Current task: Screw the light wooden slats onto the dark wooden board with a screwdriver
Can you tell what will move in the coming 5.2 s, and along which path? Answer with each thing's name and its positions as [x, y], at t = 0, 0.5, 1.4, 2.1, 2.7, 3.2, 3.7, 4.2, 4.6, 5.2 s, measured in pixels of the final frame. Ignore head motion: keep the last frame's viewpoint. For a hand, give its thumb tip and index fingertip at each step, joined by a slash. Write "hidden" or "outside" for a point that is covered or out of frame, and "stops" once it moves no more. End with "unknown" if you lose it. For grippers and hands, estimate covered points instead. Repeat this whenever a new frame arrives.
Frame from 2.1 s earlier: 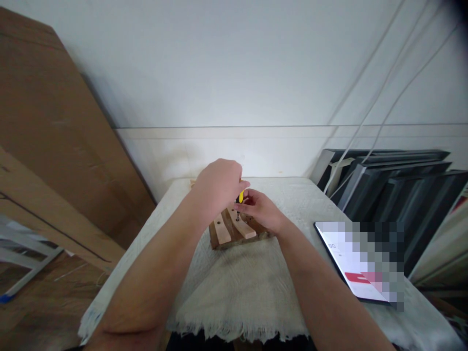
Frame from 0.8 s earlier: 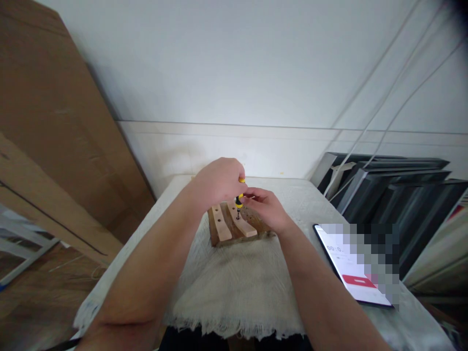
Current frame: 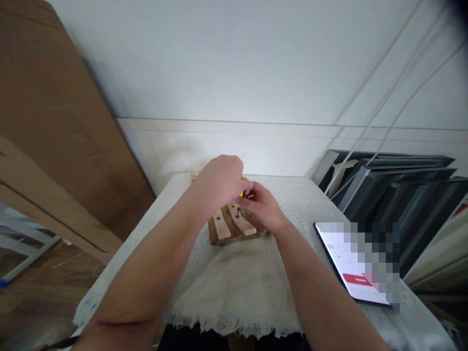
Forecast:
left hand: [250, 183]/[235, 187] [249, 186]/[235, 190] [244, 185]/[235, 187] [249, 184]/[239, 186] [250, 185]/[242, 186] [248, 186]/[241, 188] [240, 183]/[240, 185] [243, 185]/[242, 186] [245, 183]/[237, 185] [239, 184]/[241, 188]

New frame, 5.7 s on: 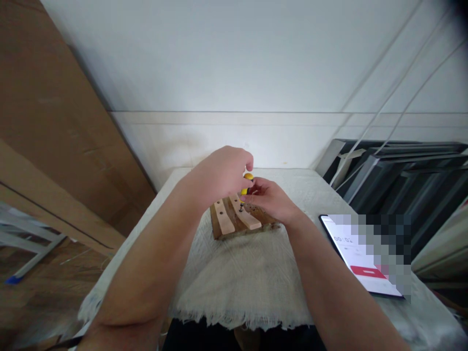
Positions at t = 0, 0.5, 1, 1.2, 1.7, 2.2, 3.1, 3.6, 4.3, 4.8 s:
left hand: [247, 180]/[247, 179] [248, 175]/[236, 174] [249, 176]/[237, 179] [244, 177]/[242, 181] [250, 182]/[240, 186] [253, 179]/[245, 181] [245, 179]/[240, 187] [249, 179]/[243, 182] [246, 179]/[245, 183] [246, 181]/[249, 184]

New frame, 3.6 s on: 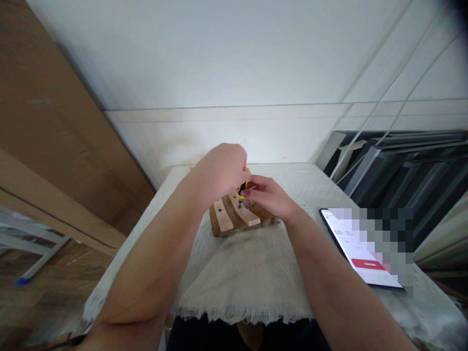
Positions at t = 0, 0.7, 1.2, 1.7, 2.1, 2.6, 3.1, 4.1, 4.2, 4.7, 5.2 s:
yellow and black screwdriver: [244, 185] [241, 186] [241, 187] [240, 186] [247, 183] [262, 178] [260, 185] [279, 179] [277, 179] [260, 166] [239, 151]
left hand: [246, 174]/[241, 178] [243, 175]/[242, 178] [244, 177]/[246, 179] [246, 176]/[232, 181] [244, 182]/[251, 187] [237, 171]/[233, 179] [220, 193]/[215, 179] [209, 189]/[217, 184] [207, 188]/[215, 180] [194, 188]/[205, 177] [184, 178]/[186, 170]
right hand: [239, 194]/[238, 189] [238, 194]/[240, 189] [242, 191]/[236, 189] [237, 196]/[237, 191] [235, 199]/[235, 195] [262, 175]/[255, 184] [258, 180]/[258, 191] [275, 167]/[273, 180] [273, 168]/[272, 180] unknown

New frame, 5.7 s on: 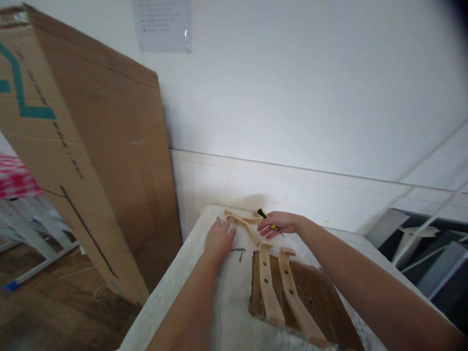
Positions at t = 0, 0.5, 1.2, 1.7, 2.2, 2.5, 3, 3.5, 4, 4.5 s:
yellow and black screwdriver: [268, 220] [264, 208] [369, 300] [354, 300] [344, 295] [346, 295] [374, 269] [354, 270] stops
curved light wooden slat: [244, 225] [250, 217] [341, 298] [332, 303] [324, 301] stops
small dark screw: [241, 256] [241, 256] [241, 256] [241, 256] [241, 256] [241, 256] [241, 256] [241, 256] [234, 248] [236, 242]
left hand: [233, 229]/[230, 219] [235, 230]/[235, 212] [317, 240]/[315, 231] [309, 253]/[310, 255] [314, 256]/[310, 257] [312, 256]/[309, 256] [317, 228]/[303, 221] [237, 242]/[231, 233] [239, 254]/[231, 251] [242, 242]/[241, 246]
right hand: [257, 226]/[261, 227] [267, 221]/[266, 219] [344, 311]/[356, 322] [336, 318]/[343, 332] [328, 312]/[329, 323] [330, 309]/[333, 324] [342, 260]/[340, 277] [342, 267]/[343, 280] [338, 269]/[343, 284] [342, 267]/[345, 282]

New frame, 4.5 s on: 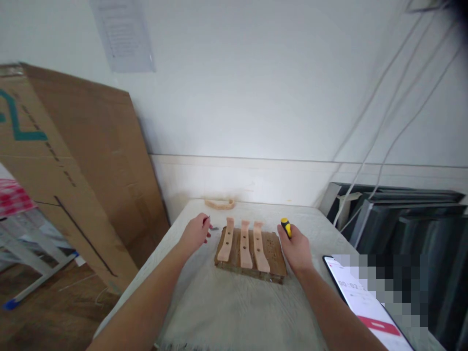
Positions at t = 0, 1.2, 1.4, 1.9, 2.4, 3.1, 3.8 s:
yellow and black screwdriver: [287, 228] [277, 231] [279, 231] [284, 228] [287, 225] [284, 224] [285, 221]
small dark screw: [205, 221] [264, 227] [259, 227] [267, 223] [258, 229] [260, 233] [259, 234]
left hand: [210, 221]/[211, 225] [264, 230]/[262, 237] [255, 229]/[253, 237] [266, 223]/[267, 225] [259, 230]/[258, 235] [260, 233]/[257, 239] [258, 236]/[258, 241]
right hand: [280, 226]/[284, 237] [266, 232]/[266, 237] [268, 230]/[269, 238] [272, 225]/[271, 232] [277, 223]/[277, 232] stops

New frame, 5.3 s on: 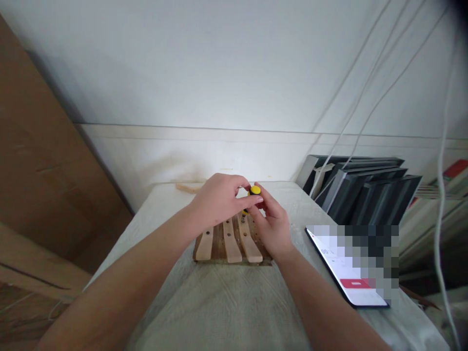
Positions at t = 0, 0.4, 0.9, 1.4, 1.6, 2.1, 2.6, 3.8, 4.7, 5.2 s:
right hand: [249, 205]/[252, 183] [251, 205]/[252, 185] [250, 205]/[252, 184] [250, 205]/[249, 185] [252, 204]/[248, 188] [246, 203]/[246, 197] [248, 203]/[247, 198] [246, 207]/[245, 203] [246, 207]/[249, 202] [249, 204]/[244, 205]

